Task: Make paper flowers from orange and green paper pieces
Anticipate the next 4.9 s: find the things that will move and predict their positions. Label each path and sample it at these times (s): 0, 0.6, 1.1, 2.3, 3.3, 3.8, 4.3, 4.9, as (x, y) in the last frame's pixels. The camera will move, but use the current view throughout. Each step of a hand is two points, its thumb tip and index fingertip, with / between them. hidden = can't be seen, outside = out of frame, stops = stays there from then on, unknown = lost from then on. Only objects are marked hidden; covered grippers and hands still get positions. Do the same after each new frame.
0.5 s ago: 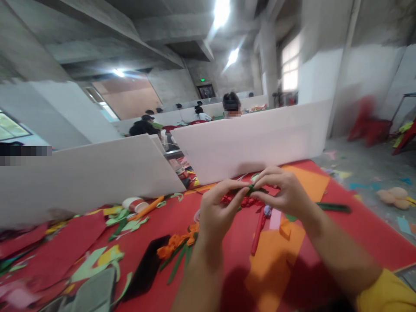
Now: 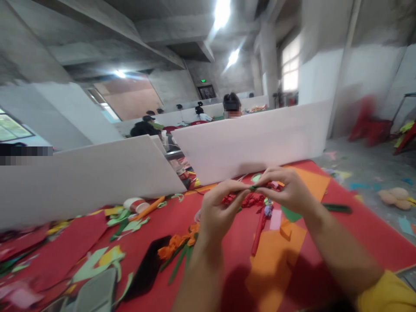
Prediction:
folded green paper piece: (253, 188) (250, 189) (254, 192) (253, 183) (248, 185) (248, 182) (247, 182) (246, 198)
left hand: (248, 190)/(250, 189) (250, 192)/(252, 184) (249, 191)/(253, 192) (245, 186)/(245, 181) (247, 188)/(245, 181) (242, 189)/(229, 185) (243, 194)/(242, 189) (241, 195)/(243, 186)
right hand: (254, 190)/(251, 189) (255, 189)/(254, 193) (254, 195)/(255, 196) (258, 185)/(258, 186) (258, 185)/(254, 185) (262, 183)/(258, 190) (262, 184)/(258, 191) (254, 196)/(256, 198)

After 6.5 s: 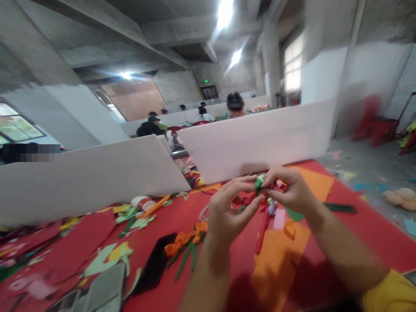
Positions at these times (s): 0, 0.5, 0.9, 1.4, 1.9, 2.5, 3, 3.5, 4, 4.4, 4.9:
folded green paper piece: (257, 189) (254, 191) (253, 180) (257, 179) (258, 194) (259, 193) (258, 193) (259, 192) (258, 193) (255, 189) (256, 187)
left hand: (261, 196)/(256, 192) (256, 196)/(253, 194) (253, 190)/(252, 186) (255, 191)/(258, 184) (264, 200)/(260, 203) (258, 197)/(257, 195) (258, 193)/(256, 189) (256, 195)/(259, 191) (253, 194)/(256, 193) (256, 192)/(257, 188) (255, 191)/(257, 192)

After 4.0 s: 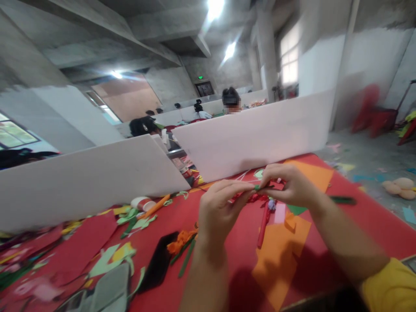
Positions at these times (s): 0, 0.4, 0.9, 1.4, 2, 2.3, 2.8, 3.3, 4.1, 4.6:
folded green paper piece: (257, 188) (253, 184) (254, 183) (253, 186) (250, 189) (249, 193) (246, 190) (252, 181) (255, 177) (259, 179)
left hand: (251, 189)/(254, 188) (254, 187)/(255, 183) (253, 186)/(256, 187) (248, 188)/(250, 186) (251, 179)/(250, 178) (253, 180)/(253, 181) (257, 189)/(256, 182) (256, 182)/(253, 182) (249, 178)/(253, 176) (252, 181)/(255, 176)
right hand: (259, 192)/(258, 193) (255, 185)/(258, 185) (254, 187)/(255, 185) (257, 188)/(256, 189) (256, 192)/(252, 180) (259, 188)/(255, 192) (259, 185)/(256, 185) (256, 185)/(257, 180) (257, 179)/(257, 176) (254, 185)/(255, 179)

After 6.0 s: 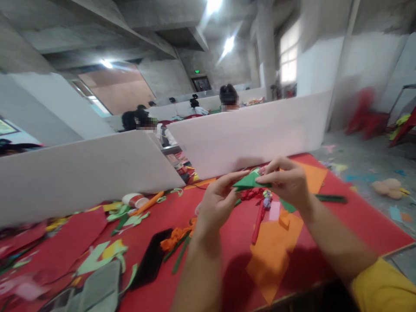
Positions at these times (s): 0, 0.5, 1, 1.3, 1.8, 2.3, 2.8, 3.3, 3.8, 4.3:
folded green paper piece: (249, 180) (258, 205) (262, 211) (261, 211) (260, 212) (260, 213) (258, 209) (258, 211) (260, 212) (268, 218)
small folded orange paper piece: (284, 220) (284, 220) (284, 220) (284, 220) (284, 220) (284, 220) (284, 220) (284, 220) (284, 220) (277, 209)
left hand: (246, 186)/(247, 174) (258, 209)/(256, 203) (258, 209)/(260, 205) (262, 214)/(261, 205) (261, 213)/(260, 207) (260, 210)/(259, 206) (256, 211)/(259, 205) (258, 212)/(258, 204) (257, 214)/(259, 212) (265, 220)/(267, 215)
right hand: (259, 181)/(255, 183) (267, 213)/(260, 206) (266, 206)/(264, 204) (265, 206)/(263, 207) (261, 219)/(257, 210) (264, 211)/(265, 212) (262, 216)/(260, 217) (261, 213)/(262, 213) (274, 195)/(274, 198) (286, 208)/(282, 207)

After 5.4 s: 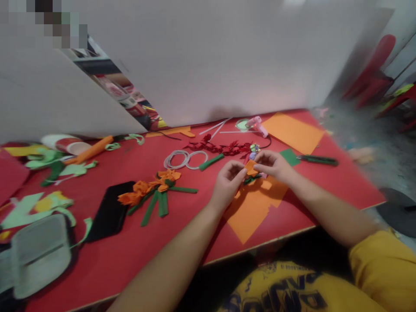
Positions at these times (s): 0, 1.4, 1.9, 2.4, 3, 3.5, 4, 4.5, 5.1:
small folded orange paper piece: (251, 168) (248, 165) (248, 166) (249, 162) (246, 164) (248, 165) (248, 166) (248, 166) (270, 157)
left hand: (248, 168)/(243, 170) (246, 167)/(246, 168) (248, 169)/(244, 165) (245, 166)/(243, 168) (249, 171)/(245, 170) (248, 172)/(245, 168) (248, 171)/(247, 167) (245, 169)/(245, 168) (247, 177)/(249, 170)
right hand: (251, 169)/(255, 163) (249, 169)/(250, 165) (252, 170)/(249, 166) (252, 167)/(254, 161) (249, 172)/(254, 167) (250, 170)/(255, 166) (251, 167)/(256, 168) (250, 167)/(255, 168) (266, 157)/(267, 156)

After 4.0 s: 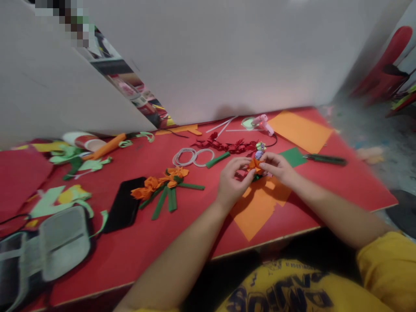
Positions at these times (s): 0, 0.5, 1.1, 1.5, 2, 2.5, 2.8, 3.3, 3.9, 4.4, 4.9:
folded green paper piece: (257, 177) (257, 177) (258, 175) (257, 172) (257, 168) (256, 172) (254, 171) (261, 173) (259, 175) stops
small folded orange paper piece: (255, 165) (255, 164) (276, 156) (275, 160) (272, 168) stops
right hand: (258, 165)/(262, 166) (256, 166)/(260, 166) (272, 156)/(273, 155) (262, 173)/(258, 167) (262, 167)/(260, 165) (260, 170)/(260, 170) (259, 167)/(259, 167) (264, 164)/(261, 165) (262, 167)/(261, 169) stops

